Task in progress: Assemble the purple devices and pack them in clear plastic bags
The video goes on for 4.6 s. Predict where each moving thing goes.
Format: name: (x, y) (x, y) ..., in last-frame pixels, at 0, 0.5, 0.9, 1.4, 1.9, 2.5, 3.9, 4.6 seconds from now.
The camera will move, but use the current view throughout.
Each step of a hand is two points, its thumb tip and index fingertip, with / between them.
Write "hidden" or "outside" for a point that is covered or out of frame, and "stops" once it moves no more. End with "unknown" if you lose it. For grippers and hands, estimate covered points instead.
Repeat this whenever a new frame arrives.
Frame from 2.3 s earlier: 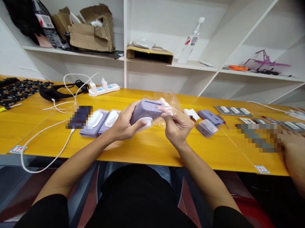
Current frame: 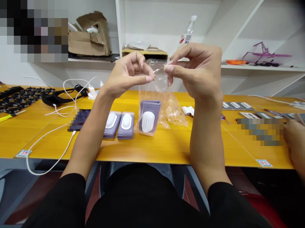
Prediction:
purple device with white oval top: (149, 117) (155, 122) (154, 123) (153, 121) (146, 114) stops
clear plastic bag: (152, 98) (156, 107) (155, 107) (155, 104) (150, 96) (149, 95) (148, 98) (148, 99)
left hand: (157, 82)/(143, 69) (157, 93)/(152, 80) (154, 90)/(145, 85) (153, 87)/(145, 83) (153, 67)/(145, 71) (150, 65)/(143, 69) (146, 72)/(137, 77) (141, 81)/(134, 82)
right hand: (165, 70)/(171, 67) (154, 77)/(168, 76) (162, 79)/(169, 77) (170, 84)/(176, 80) (172, 69)/(176, 59) (163, 78)/(163, 83) (162, 73)/(169, 80) (159, 79)/(164, 77)

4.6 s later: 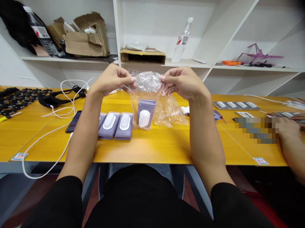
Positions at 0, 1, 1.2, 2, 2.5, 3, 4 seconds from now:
clear plastic bag: (147, 99) (146, 101) (146, 102) (145, 105) (144, 105) (145, 106) (144, 108)
left hand: (140, 81)/(133, 83) (136, 82)/(132, 77) (136, 84)/(132, 80) (135, 96)/(132, 92) (136, 94)/(132, 92) (137, 94)/(131, 92) (136, 95)/(133, 95)
right hand: (157, 79)/(163, 77) (154, 81)/(164, 74) (155, 81)/(162, 78) (154, 95)/(160, 92) (152, 92)/(155, 91) (151, 93)/(157, 91) (150, 97)/(158, 93)

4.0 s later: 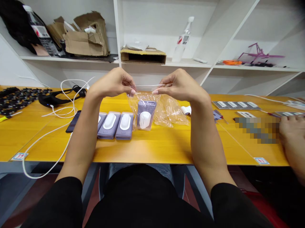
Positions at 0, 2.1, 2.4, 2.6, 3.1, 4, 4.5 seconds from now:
purple device with white oval top: (146, 115) (124, 97) (117, 101) (116, 105) stops
clear plastic bag: (145, 108) (122, 92) (112, 97) (109, 103) (114, 104) stops
clear plastic bag: (170, 111) (170, 111) (170, 111) (170, 111) (170, 111) (167, 105) (149, 90)
left hand: (136, 95)/(134, 94) (114, 79)/(109, 77) (110, 86)/(99, 88) (108, 92)/(94, 96) (117, 99)/(116, 96) (125, 101)/(126, 95) (125, 82)/(129, 82)
right hand: (151, 96)/(159, 93) (140, 90)/(141, 90) (142, 88)/(143, 91) (144, 97)/(148, 98) (153, 104)/(151, 99) (173, 97)/(169, 94) (162, 90)/(164, 89)

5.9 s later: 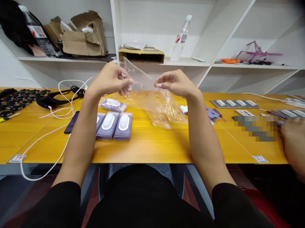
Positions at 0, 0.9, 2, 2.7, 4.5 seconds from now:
purple device with white oval top: (123, 126) (123, 126) (123, 126) (123, 126) (135, 125)
clear plastic bag: (142, 85) (144, 78) (155, 86) (129, 73) (123, 74)
left hand: (134, 85)/(131, 87) (143, 77)/(142, 76) (145, 117)/(156, 69) (125, 96)/(123, 64) (119, 99)/(118, 69)
right hand: (152, 86)/(156, 85) (145, 76)/(146, 78) (143, 77)/(143, 66) (145, 88)/(146, 80) (135, 133)/(129, 115)

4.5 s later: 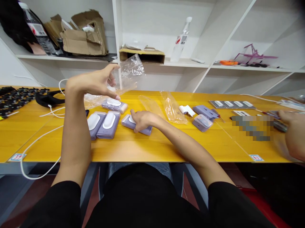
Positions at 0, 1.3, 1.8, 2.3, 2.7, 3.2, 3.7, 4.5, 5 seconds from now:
purple device with white oval top: (136, 125) (169, 91) (170, 88) (160, 88) (152, 91) (147, 95) (145, 94) (144, 90) (139, 88)
clear plastic bag: (129, 73) (129, 76) (129, 81) (134, 87) (136, 91) (140, 94) (140, 93) (137, 84) (135, 81)
left hand: (121, 98)/(120, 68) (124, 104)/(131, 73) (123, 107)/(138, 80) (129, 107)/(139, 81) (136, 98)/(140, 87) (146, 88)/(146, 88) (151, 79)/(149, 82) (145, 47)/(144, 64) (143, 46)/(141, 60)
right hand: (135, 132)/(130, 114) (173, 107)/(168, 80) (170, 102)/(168, 78) (157, 99)/(162, 81) (150, 102)/(156, 86) (148, 106)/(152, 89) (142, 106)/(148, 91) (138, 94)/(144, 73) (130, 91)/(138, 71)

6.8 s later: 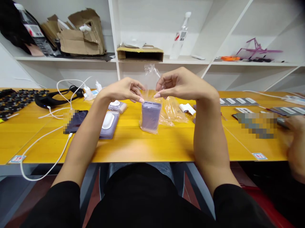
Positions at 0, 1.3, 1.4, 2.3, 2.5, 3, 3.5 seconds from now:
purple device with white oval top: (151, 117) (143, 113) (143, 113) (143, 111) (142, 111) stops
clear plastic bag: (151, 99) (145, 97) (145, 97) (144, 94) (143, 95) (141, 97) (141, 102)
left hand: (144, 103)/(146, 94) (143, 94)/(139, 80) (142, 94)/(140, 74) (140, 91)/(130, 87) (141, 91)/(130, 87) (136, 94)/(129, 88) (132, 89)/(127, 86)
right hand: (151, 102)/(159, 93) (155, 94)/(163, 74) (155, 95)/(160, 71) (152, 90)/(159, 87) (151, 89)/(156, 85) (148, 92)/(154, 87) (154, 87)/(151, 83)

